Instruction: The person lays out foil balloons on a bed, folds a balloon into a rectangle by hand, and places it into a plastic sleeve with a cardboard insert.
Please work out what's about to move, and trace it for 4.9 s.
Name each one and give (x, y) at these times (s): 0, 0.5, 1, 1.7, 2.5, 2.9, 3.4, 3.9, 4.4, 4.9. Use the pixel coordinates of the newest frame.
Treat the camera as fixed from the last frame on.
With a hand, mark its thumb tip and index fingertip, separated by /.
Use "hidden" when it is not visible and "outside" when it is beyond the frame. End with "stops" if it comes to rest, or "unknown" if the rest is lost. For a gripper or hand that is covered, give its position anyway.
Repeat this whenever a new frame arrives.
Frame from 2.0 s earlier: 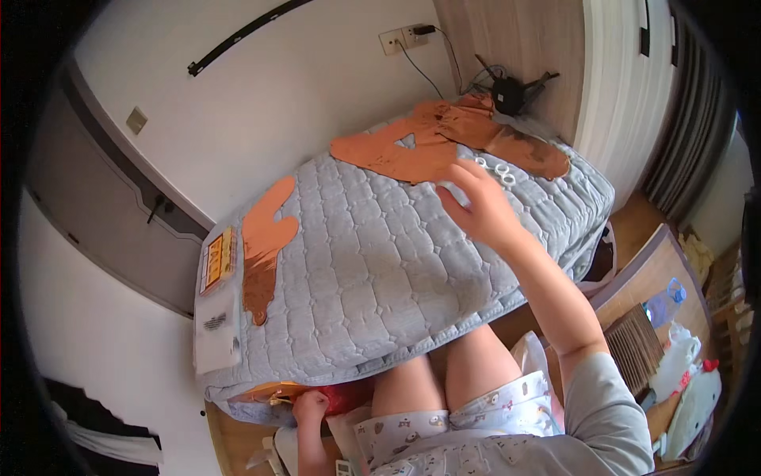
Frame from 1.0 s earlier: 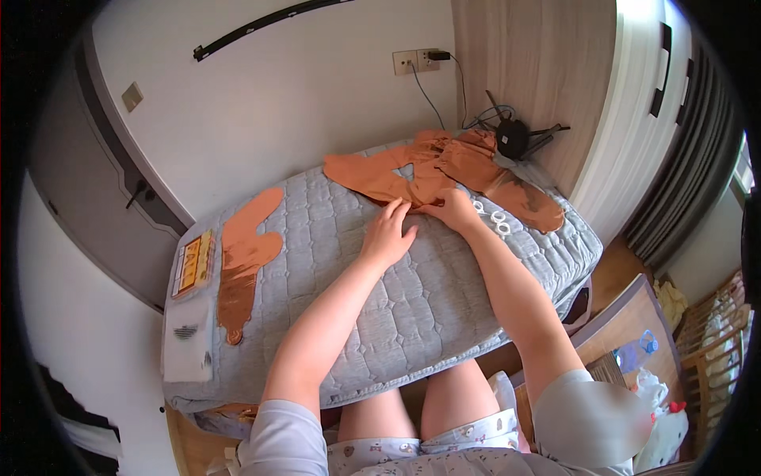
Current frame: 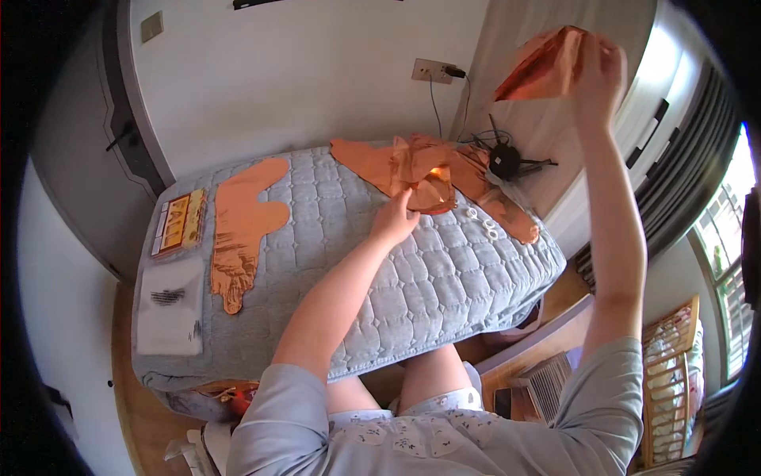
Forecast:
rose-gold foil letter A balloon: (549, 67) (545, 295) (380, 301) (338, 244) (338, 244) (338, 244) (335, 274) (314, 302) (311, 299) (335, 295)
rose-gold foil letter F balloon: (241, 226) (241, 226) (241, 226) (241, 226) (239, 224) (270, 178) (371, 200) (356, 264) (353, 257) (378, 242)
left hand: (418, 211)/(409, 191) (377, 195)/(410, 162) (328, 221)/(328, 202) (235, 199)/(225, 197) (222, 233)/(209, 239) (243, 263)/(237, 261) (330, 266)/(323, 227) (310, 289)/(308, 250) (305, 291)/(303, 247) (335, 245)/(338, 234)
right hand: (589, 41)/(586, 40) (657, 219)/(642, 191) (356, 221)/(352, 201) (261, 285)/(255, 271) (252, 249)/(251, 247) (312, 143)/(312, 150) (419, 229)/(404, 225) (394, 365)/(379, 341) (374, 319)/(368, 292) (525, 239)/(522, 229)

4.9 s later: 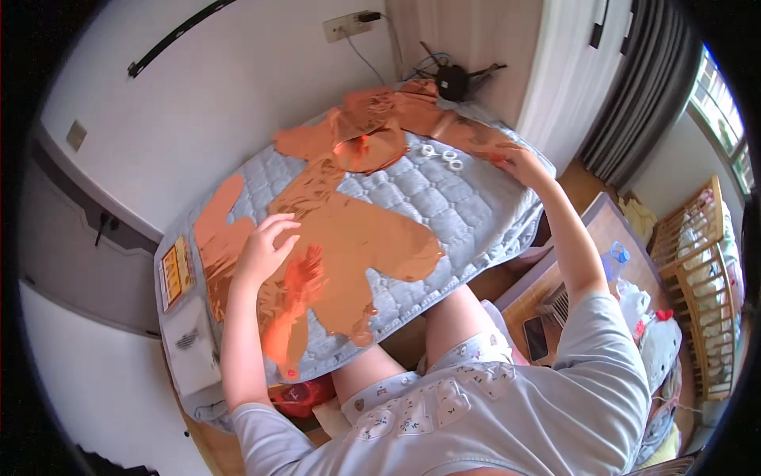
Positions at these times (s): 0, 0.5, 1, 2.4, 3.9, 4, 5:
rose-gold foil letter L balloon: (449, 125) (444, 124) (444, 121) (446, 119) (536, 64) (537, 69) (328, 243)
left hand: (295, 238)/(295, 226) (444, 171)/(444, 162) (474, 151)/(469, 148) (471, 143)/(469, 139) (482, 142)/(473, 110) (481, 148)/(474, 122) (297, 230)/(285, 208)
right hand: (502, 157)/(495, 147) (488, 145)/(485, 143) (482, 148)/(484, 147) (484, 142)/(482, 141) outside outside (361, 311)/(343, 302)

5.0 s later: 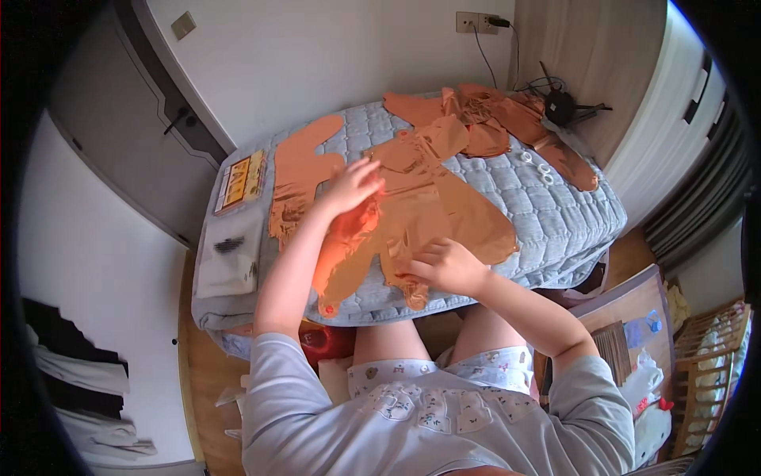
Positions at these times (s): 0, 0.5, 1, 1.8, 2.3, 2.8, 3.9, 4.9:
rose-gold foil letter L balloon: (414, 200) (421, 201) (420, 201) (400, 206) (391, 205) (390, 209) stops
left hand: (379, 183)/(372, 160) (394, 213)/(379, 170) (390, 213)/(376, 172) (368, 220)/(351, 178) (361, 216)/(347, 177) (364, 223)/(354, 182) (373, 239)/(363, 177) (375, 231)/(354, 173)
right hand: (418, 277)/(405, 262) (468, 161)/(473, 146) (475, 150)/(479, 138) (422, 204)/(429, 180) (421, 199)/(418, 177) (429, 200)/(423, 184) stops

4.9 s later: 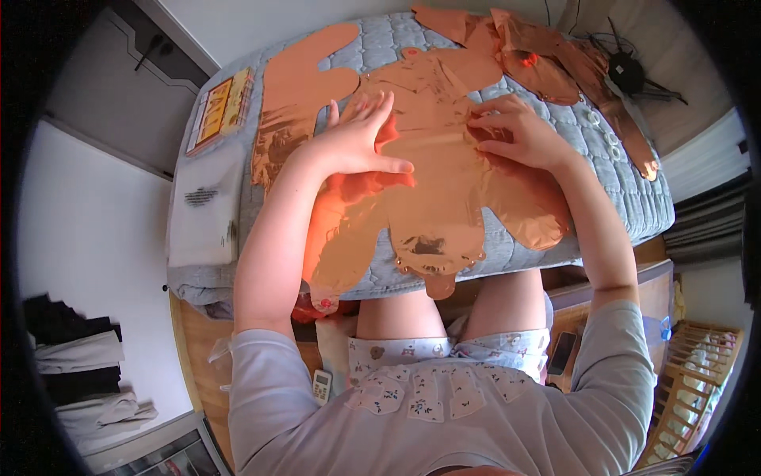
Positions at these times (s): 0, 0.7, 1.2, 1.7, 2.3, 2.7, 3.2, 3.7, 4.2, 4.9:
rose-gold foil letter A balloon: (357, 214) (357, 214) (360, 211) (362, 209) (354, 213) (367, 208) (398, 179) (406, 183) (402, 187) (386, 184)
rose-gold foil letter L balloon: (434, 155) (433, 156) (431, 151) (440, 154) (433, 167) (443, 165) (411, 115) (410, 122) (403, 117) (397, 113)
right hand: (487, 147)/(474, 124) (487, 148)/(477, 124) (470, 54)/(472, 56) (451, 46)/(477, 27) (517, 127)/(538, 130) (528, 147)/(521, 143) (452, 119)/(449, 101) (438, 132)/(433, 95) (416, 143)/(425, 92) (406, 151)/(423, 97)

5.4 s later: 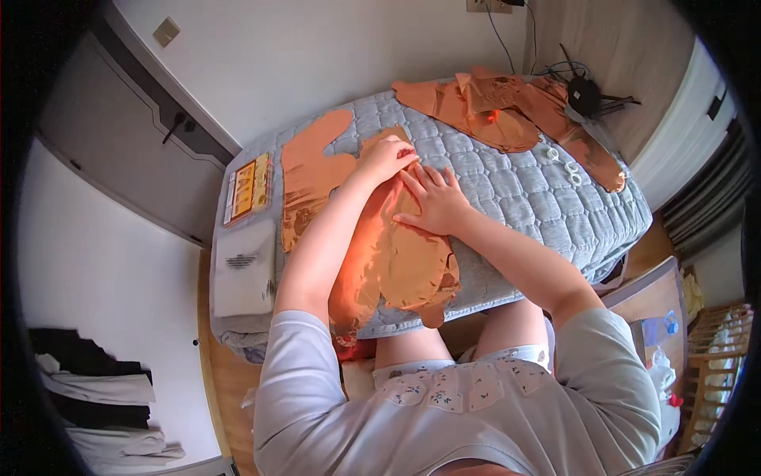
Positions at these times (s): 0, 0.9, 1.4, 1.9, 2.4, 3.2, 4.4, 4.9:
rose-gold foil letter A balloon: (386, 232) (390, 244) (366, 222) (368, 232) (375, 232) (374, 221) (373, 212) (370, 240)
left hand: (417, 156)/(414, 148) (423, 150)/(411, 131) (443, 258)/(444, 251) (407, 288)/(426, 263) (377, 280)/(393, 279) (413, 278)/(413, 243) (417, 281)/(402, 210) (421, 345)/(410, 327)

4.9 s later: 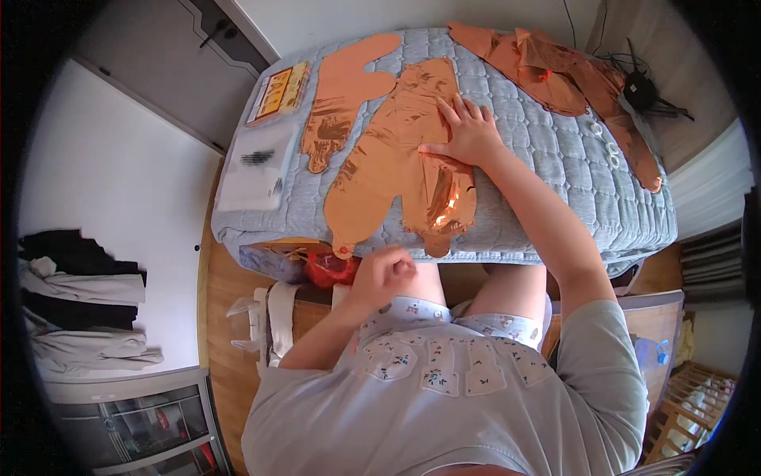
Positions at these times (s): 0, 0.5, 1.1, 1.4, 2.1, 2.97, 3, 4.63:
rose-gold foil letter A balloon: (392, 161) (393, 156) (439, 165) (445, 166) (445, 163) (437, 139) (439, 139) (446, 147)
left hand: (418, 279)/(412, 257) (365, 215)/(366, 206) (422, 162)/(425, 128) (422, 167)/(431, 124) (423, 170)/(429, 125) (424, 169)/(431, 129) (423, 167)/(431, 128) (426, 133)/(429, 98)
right hand: (422, 152)/(443, 98) (425, 151)/(446, 98) (447, 130)/(442, 98) (449, 132)/(448, 100) (450, 128)/(450, 112) (431, 168)/(425, 157) (429, 179)/(421, 167) (421, 210)/(409, 185)

